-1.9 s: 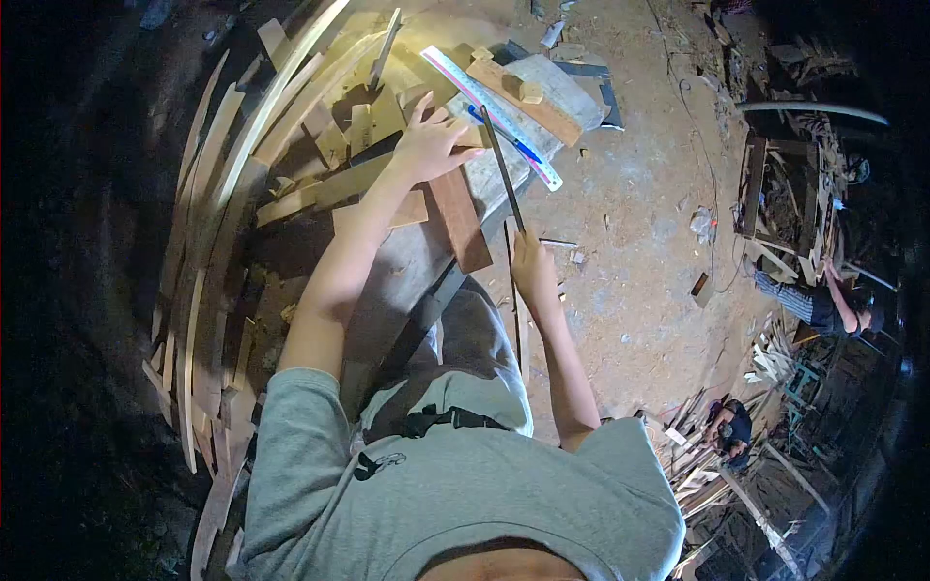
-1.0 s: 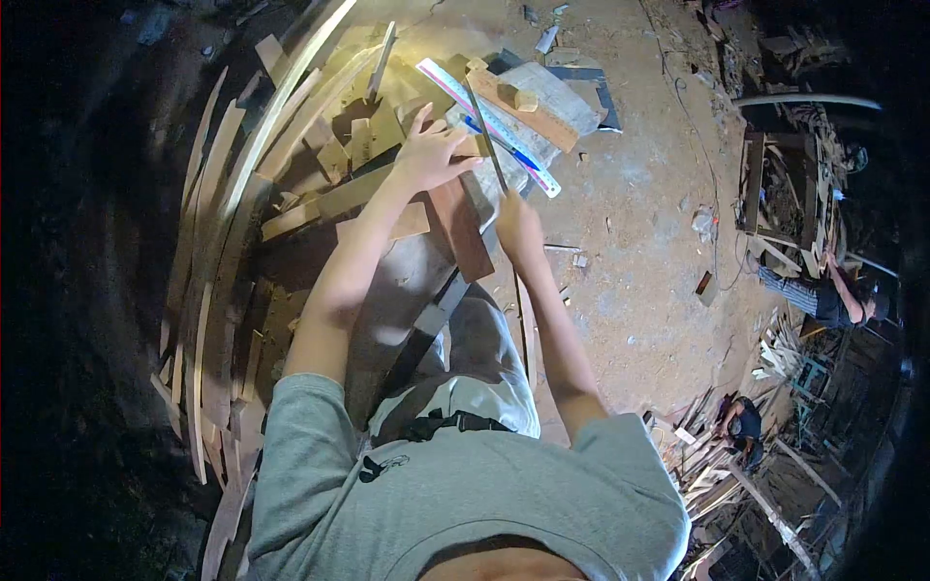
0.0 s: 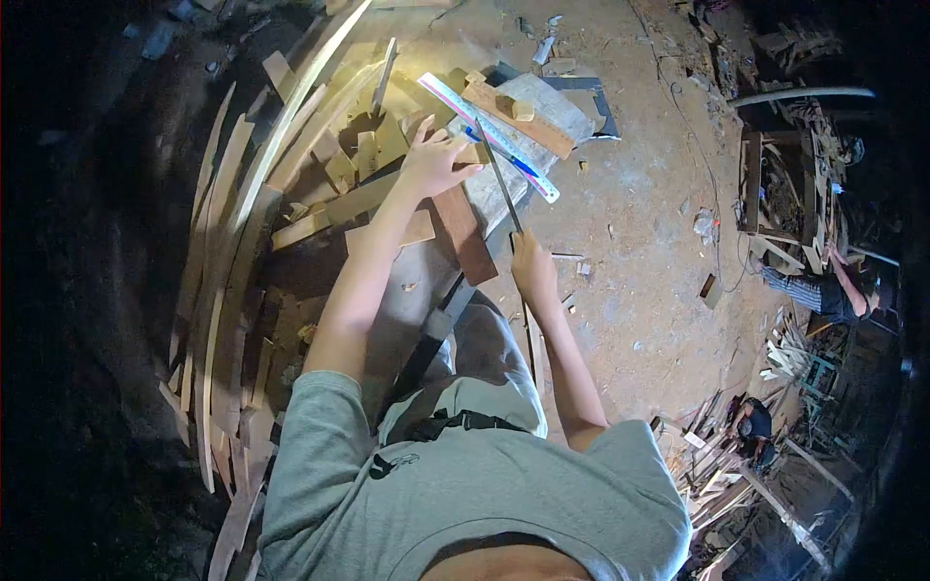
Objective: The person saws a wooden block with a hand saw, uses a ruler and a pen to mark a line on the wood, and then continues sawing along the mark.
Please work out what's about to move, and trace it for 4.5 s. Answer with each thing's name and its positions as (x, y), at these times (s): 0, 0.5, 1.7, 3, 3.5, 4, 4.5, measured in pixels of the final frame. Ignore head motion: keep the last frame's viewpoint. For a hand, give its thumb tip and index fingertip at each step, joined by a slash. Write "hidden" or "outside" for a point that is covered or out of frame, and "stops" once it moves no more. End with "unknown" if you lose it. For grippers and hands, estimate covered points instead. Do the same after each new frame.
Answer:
hand saw with blue handle: (507, 199) (498, 178) (501, 183) (511, 200) (506, 188) (551, 165) (587, 245)
light wooden plank: (382, 190) (386, 190) (385, 191) (386, 187) (386, 187) (387, 187) (468, 254)
left hand: (480, 167)/(464, 141) (478, 168)/(463, 144) (478, 174)/(461, 146) (473, 172)/(463, 145) (480, 173)/(466, 144) (477, 174)/(462, 147) (548, 168)/(530, 226)
right hand: (516, 237)/(520, 239) (505, 213)/(507, 210) (510, 219)/(512, 220) (519, 235)/(521, 234) (516, 220)/(521, 224) (541, 219)/(536, 220) (564, 297)/(583, 277)

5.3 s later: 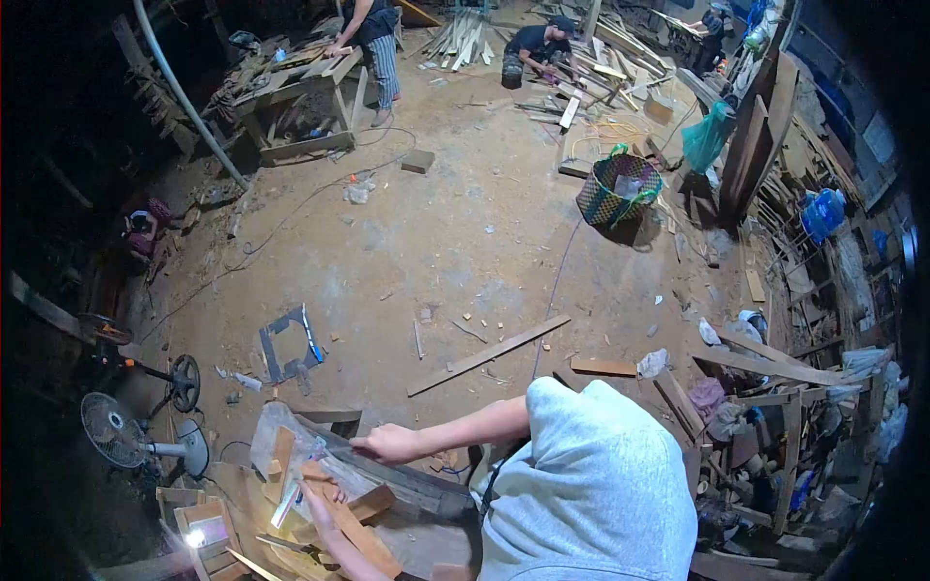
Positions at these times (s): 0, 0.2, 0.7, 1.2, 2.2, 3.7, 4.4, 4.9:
hand saw with blue handle: (331, 444) (313, 442) (327, 459) (322, 472) (330, 485) (320, 486) (321, 486) (333, 482)
light wooden plank: (353, 527) (326, 529) (335, 543) (351, 555) (344, 552) (339, 549) stops
left hand: (281, 488)/(310, 489) (298, 492)/(316, 496) (312, 502)/(304, 501) (311, 506)/(306, 507) (305, 505)/(308, 510) stops
right hand: (364, 455)/(358, 445) (359, 450)/(346, 439) (360, 462)/(364, 458) (344, 467)/(353, 461) (350, 481)/(361, 472) (346, 481)/(352, 474) (344, 480)/(345, 473) (352, 479)/(353, 472)

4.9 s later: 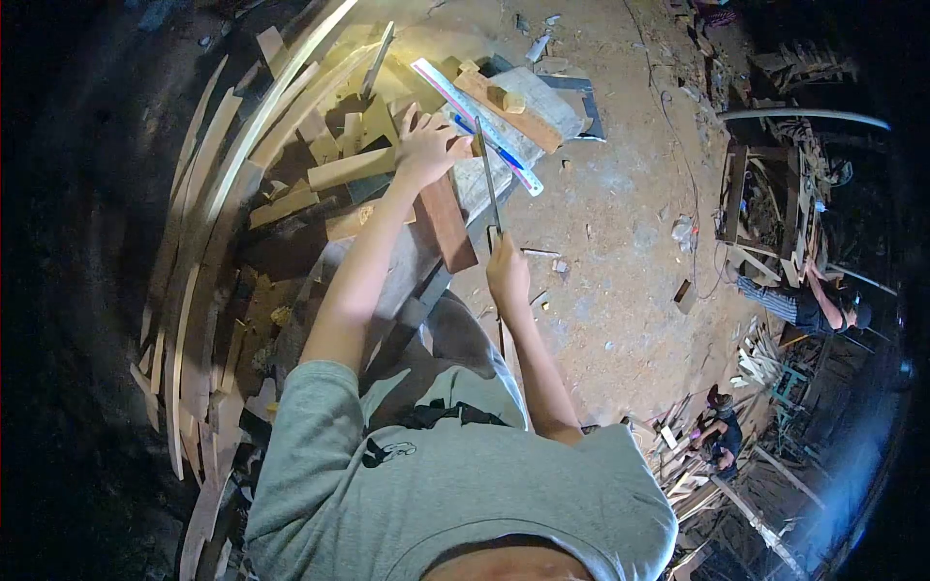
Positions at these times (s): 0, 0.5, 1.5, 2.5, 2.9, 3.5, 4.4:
hand saw with blue handle: (493, 199) (486, 169) (492, 196) (639, 299) (621, 243) (505, 201) (488, 194)
light wooden plank: (382, 161) (384, 159) (383, 163) (349, 362) (375, 323) (388, 176) (385, 175)
left hand: (467, 140)/(457, 133) (468, 140)/(458, 133) (465, 139)/(457, 134) (490, 312)/(473, 298) (524, 272)/(501, 243) (469, 145)/(454, 141) (469, 144)/(454, 141)
right hand: (496, 232)/(500, 231) (487, 208)/(491, 211) (493, 236)/(495, 241) (557, 344)/(540, 353) (580, 287)/(550, 304) (511, 241)/(511, 252) (497, 235)/(500, 231)

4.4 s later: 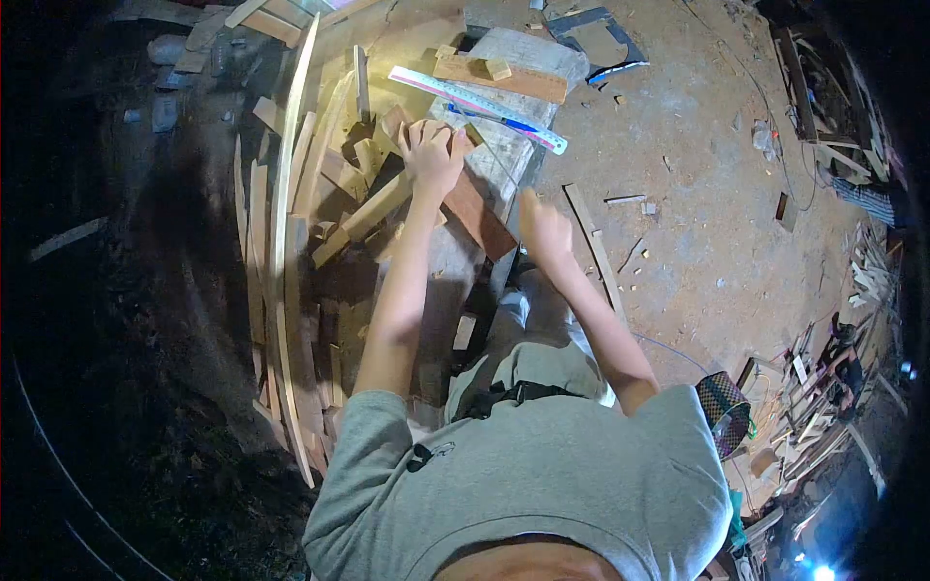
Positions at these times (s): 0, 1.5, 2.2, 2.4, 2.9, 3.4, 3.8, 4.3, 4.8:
hand saw with blue handle: (504, 171) (490, 151) (490, 148) (496, 161) (501, 174) (546, 155) (516, 170) (505, 170) (501, 161)
right hand: (528, 210)/(531, 205) (512, 191)/(517, 193) (513, 185)/(518, 182) (517, 198)/(523, 198) (517, 215)/(523, 216) (553, 203)/(557, 215) (534, 212)/(541, 220) (524, 208)/(532, 208) (516, 200)/(524, 200)

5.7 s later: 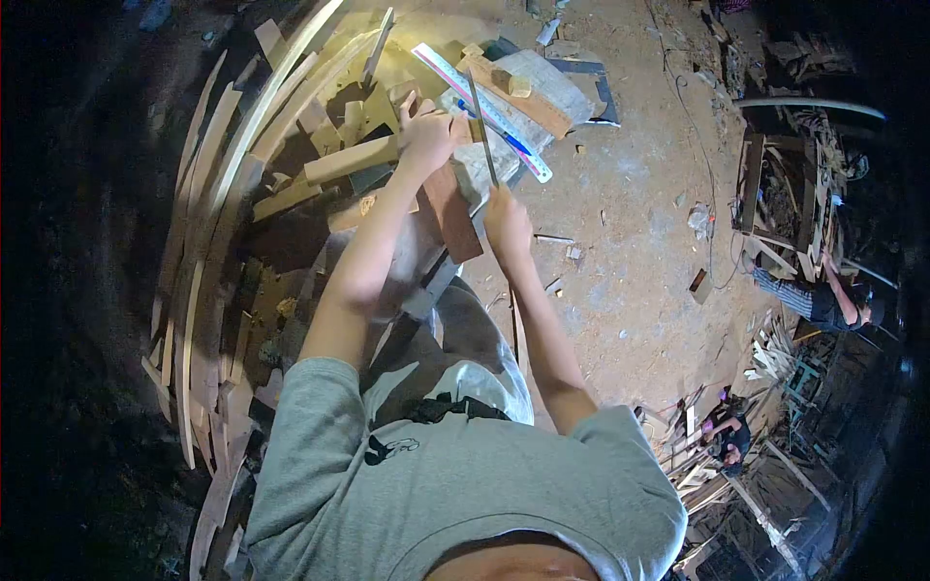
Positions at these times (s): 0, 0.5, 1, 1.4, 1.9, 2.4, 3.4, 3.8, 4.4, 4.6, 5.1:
hand saw with blue handle: (488, 154) (493, 185) (484, 151) (503, 167) (493, 173) (489, 156) (494, 180) (494, 187) (489, 153) (494, 184) (527, 202)
right hand: (491, 189)/(496, 191) (497, 224)/(500, 226) (492, 193)/(496, 198) (503, 209)/(505, 217) (498, 212)/(502, 218) (496, 200)/(498, 208) (496, 217)/(500, 222) (497, 227)/(500, 229) (491, 190)/(496, 195) (497, 227)/(501, 233) (520, 243)/(518, 248)

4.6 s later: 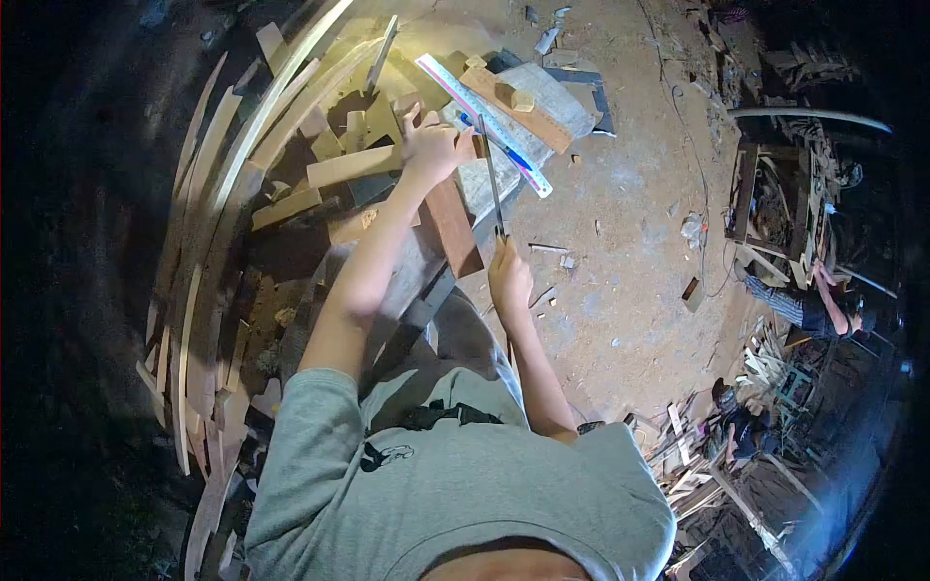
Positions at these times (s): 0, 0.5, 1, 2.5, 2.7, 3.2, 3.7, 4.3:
hand saw with blue handle: (496, 199) (527, 218) (579, 241) (502, 241) (502, 240) (502, 227) (505, 222) (517, 220)
light wooden plank: (388, 158) (388, 157) (225, 342) (403, 203) (408, 207) (400, 206) (391, 197) (390, 191)
left hand: (471, 131)/(450, 141) (473, 131)/(453, 139) (341, 224)/(309, 248) (490, 197)/(484, 168) (493, 193)/(490, 165) (481, 190)/(479, 176) (475, 180)/(469, 174) (475, 168)/(469, 172)
right hand: (498, 242)/(501, 248) (520, 258)/(518, 263) (534, 273)/(514, 281) (510, 273)/(512, 276) (508, 269)/(512, 269) (512, 280)/(518, 274) (510, 266)/(515, 260) (518, 262)/(521, 259)

